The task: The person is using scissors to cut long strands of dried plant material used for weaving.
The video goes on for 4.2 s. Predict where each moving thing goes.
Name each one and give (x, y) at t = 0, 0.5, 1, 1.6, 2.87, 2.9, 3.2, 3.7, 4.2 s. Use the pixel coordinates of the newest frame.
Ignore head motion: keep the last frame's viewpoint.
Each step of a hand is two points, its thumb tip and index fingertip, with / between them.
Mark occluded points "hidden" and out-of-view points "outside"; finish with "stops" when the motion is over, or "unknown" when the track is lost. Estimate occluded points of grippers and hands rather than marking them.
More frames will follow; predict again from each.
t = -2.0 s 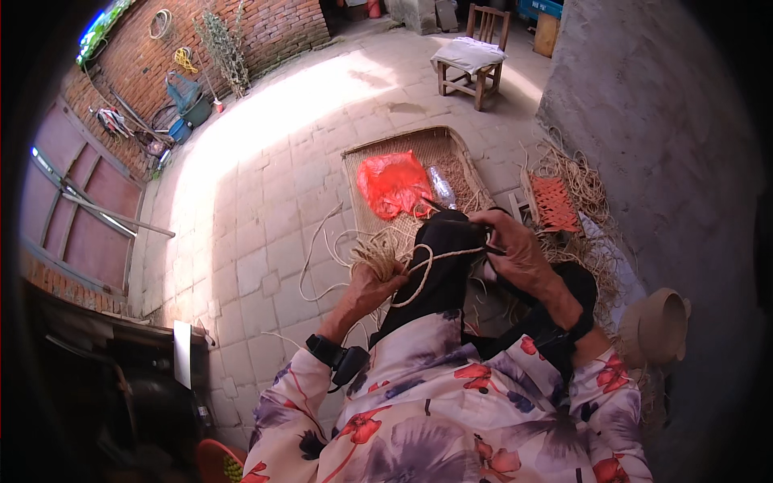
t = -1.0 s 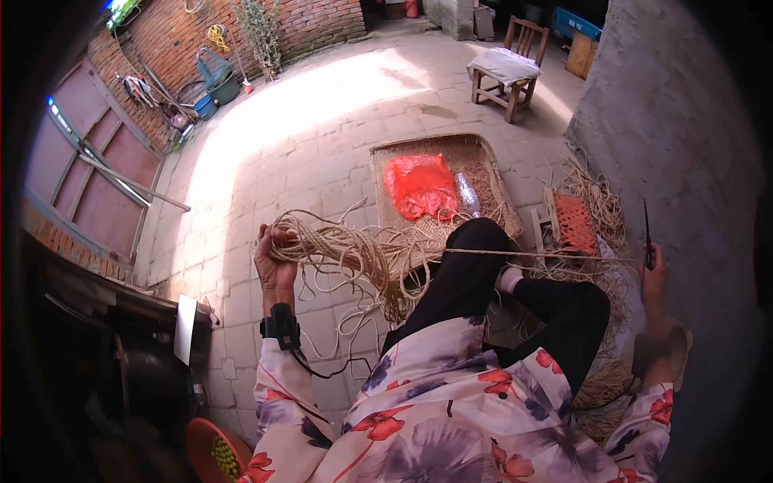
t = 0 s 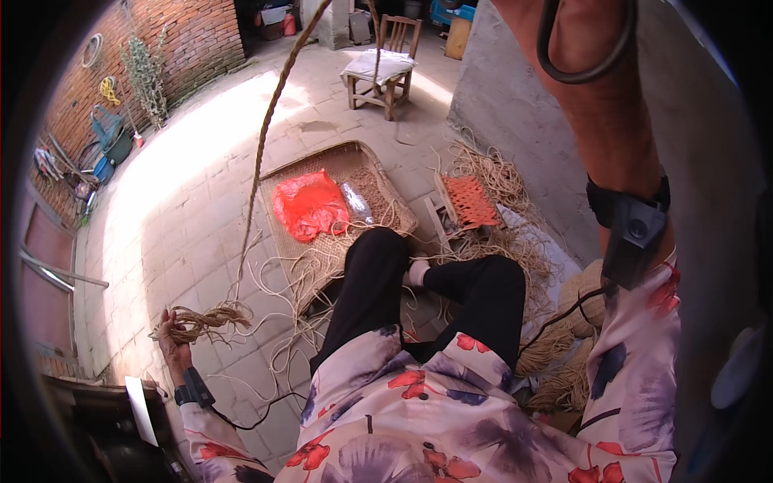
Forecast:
dark metal scissors: (586, 36) (317, 230) (314, 268) (363, 290) (393, 210) (391, 209) (349, 186) (246, 218) (366, 177)
coiled bundle of straw rope: (203, 321) (227, 308) (286, 286) (279, 290) (144, 165) (136, 159) (185, 49) (143, 59) (47, 285)
left hand: (171, 321)/(166, 309) (217, 297)/(216, 287) (307, 293)/(314, 286) (291, 280)/(295, 287) unknown

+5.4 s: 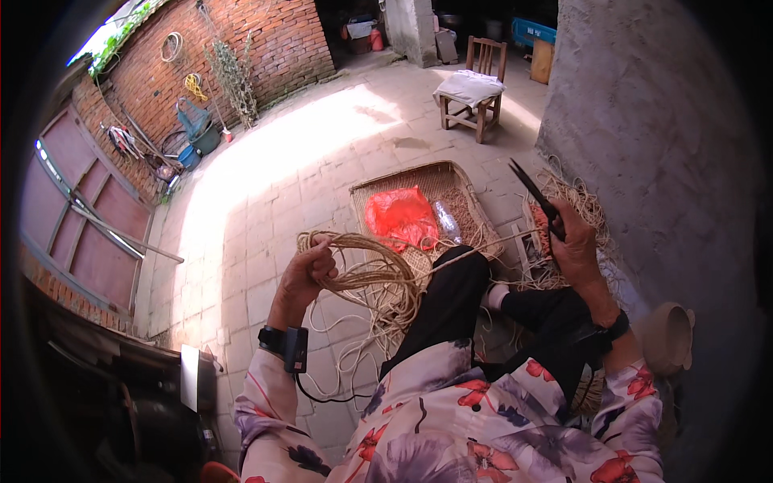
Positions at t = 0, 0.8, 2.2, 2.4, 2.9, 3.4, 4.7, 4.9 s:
dark metal scissors: (546, 208) (707, 273) (531, 249) (607, 257) (666, 235) (617, 97) (430, 295) (447, 257)
coiled bundle of straw rope: (360, 266) (265, 306) (271, 315) (283, 311) (258, 309) (273, 315) (337, 290) (348, 293)
left hand: (321, 245)/(326, 242) (246, 273)/(247, 271) (230, 283)/(229, 288) (242, 277)/(241, 277) (231, 283)/(229, 275) (238, 283)/(236, 275) (336, 283)/(333, 268) (369, 293)/(357, 262)
right hand: (552, 231)/(551, 204) (707, 293)/(712, 277) (528, 279)/(526, 265) (603, 274)/(604, 262) (669, 248)/(672, 235) (595, 32)/(578, 11) (430, 290)/(424, 308) (429, 288)/(431, 271)

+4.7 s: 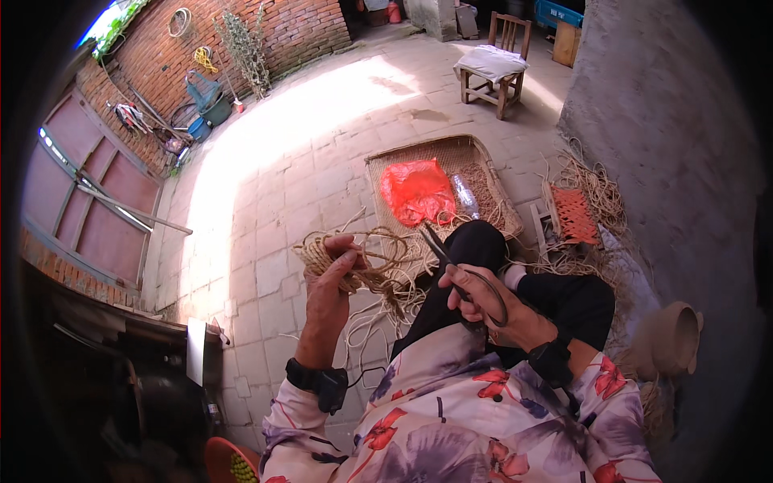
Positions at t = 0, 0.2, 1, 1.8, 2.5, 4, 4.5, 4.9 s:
dark metal scissors: (453, 273) (475, 233) (486, 221) (670, 196) (451, 231) (689, 186) (687, 59) (507, 223)
coiled bundle of straw rope: (353, 263) (370, 268) (418, 268) (279, 280) (405, 236) (284, 315) (278, 298) (241, 274)
left hand: (352, 256)/(350, 239) (388, 268)/(375, 234) (417, 291)/(416, 253) (266, 255)/(268, 245) (401, 240)/(401, 218) (235, 265)/(241, 267) (238, 262)/(242, 262) (197, 229)/(207, 226)
right hand: (453, 267)/(445, 286) (454, 266)/(456, 246) (480, 247)/(484, 224) (664, 210)/(671, 195) (444, 269)/(440, 235) (685, 198)/(691, 182) unknown

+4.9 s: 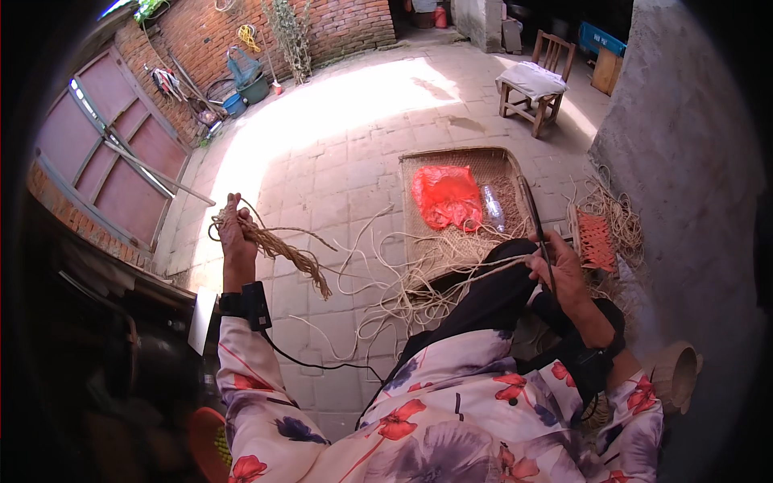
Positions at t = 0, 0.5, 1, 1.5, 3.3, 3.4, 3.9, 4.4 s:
dark metal scissors: (540, 235) (519, 226) (475, 297) (596, 224) (543, 285) (538, 275) (660, 285) (560, 372)
coiled bundle of straw rope: (272, 245) (337, 162) (346, 162) (316, 248) (239, 333) (270, 391) (347, 389) hidden
left hand: (230, 196)/(240, 195) (214, 53)/(255, 13) (245, 35)/(254, 26) (280, 175)/(287, 178) (281, 336)/(282, 336) (322, 391)/(316, 393) (394, 245)/(394, 246) (472, 228)/(468, 224)
right hand: (532, 257)/(535, 240) (509, 255)/(509, 229) (480, 324)/(462, 317) (583, 237)/(582, 221) (549, 283)/(536, 292) (551, 282)/(537, 287) (653, 284)/(648, 286) (555, 385)/(558, 384)

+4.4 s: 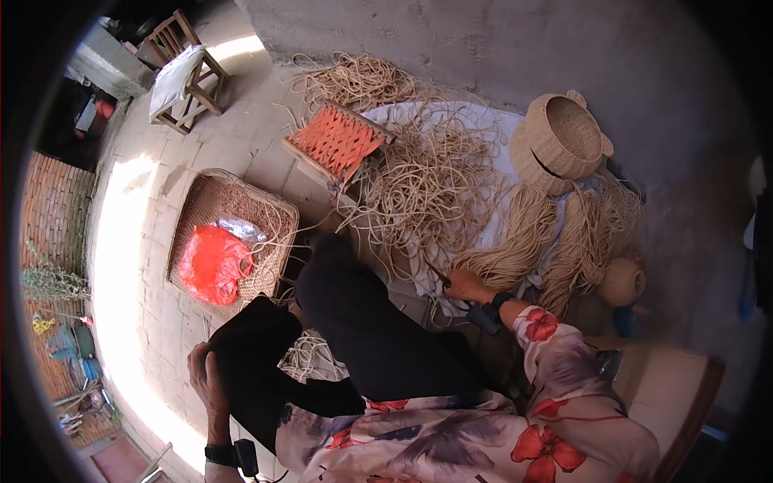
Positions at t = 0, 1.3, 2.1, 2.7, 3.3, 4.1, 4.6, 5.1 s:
round wire basket frame: (444, 157) (444, 157) (440, 151) (438, 135) (391, 61) (368, 89) (399, 101) (413, 151)
left hand: (209, 357)/(208, 349) (215, 339)/(213, 328) (214, 336)/(213, 328) (220, 342)/(215, 332) (243, 400)/(244, 395) (386, 449)/(392, 447) (360, 421)/(361, 418) (340, 416)/(339, 414)
right hand: (449, 292)/(451, 284) (432, 153)/(438, 134) (414, 155)/(420, 154) (466, 104)/(476, 116) (531, 57)/(526, 113) (402, 84)/(419, 105) (443, 85)/(446, 104) (411, 169)/(415, 178)

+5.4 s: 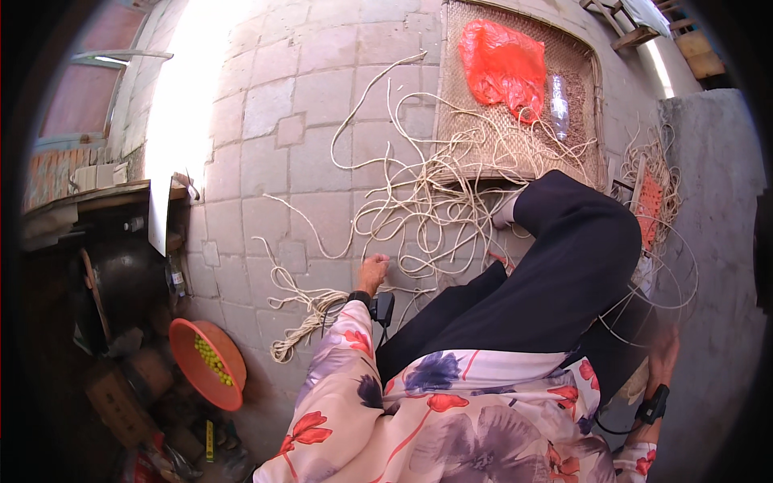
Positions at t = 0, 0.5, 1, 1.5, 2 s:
round wire basket frame: (647, 284) (638, 283) (634, 285) (634, 293) (676, 339)
single straw rope strand: (368, 248) (400, 231) (409, 221) (469, 180) (593, 224)
left hand: (386, 263)/(386, 260) (400, 247)/(396, 245) (405, 238)/(398, 240) (434, 171)/(439, 174) (601, 145)/(601, 152)
right hand: (673, 323)/(669, 323) (672, 328)/(668, 326) (670, 331)/(667, 327) (675, 321)/(670, 317) (692, 375)/(684, 362)

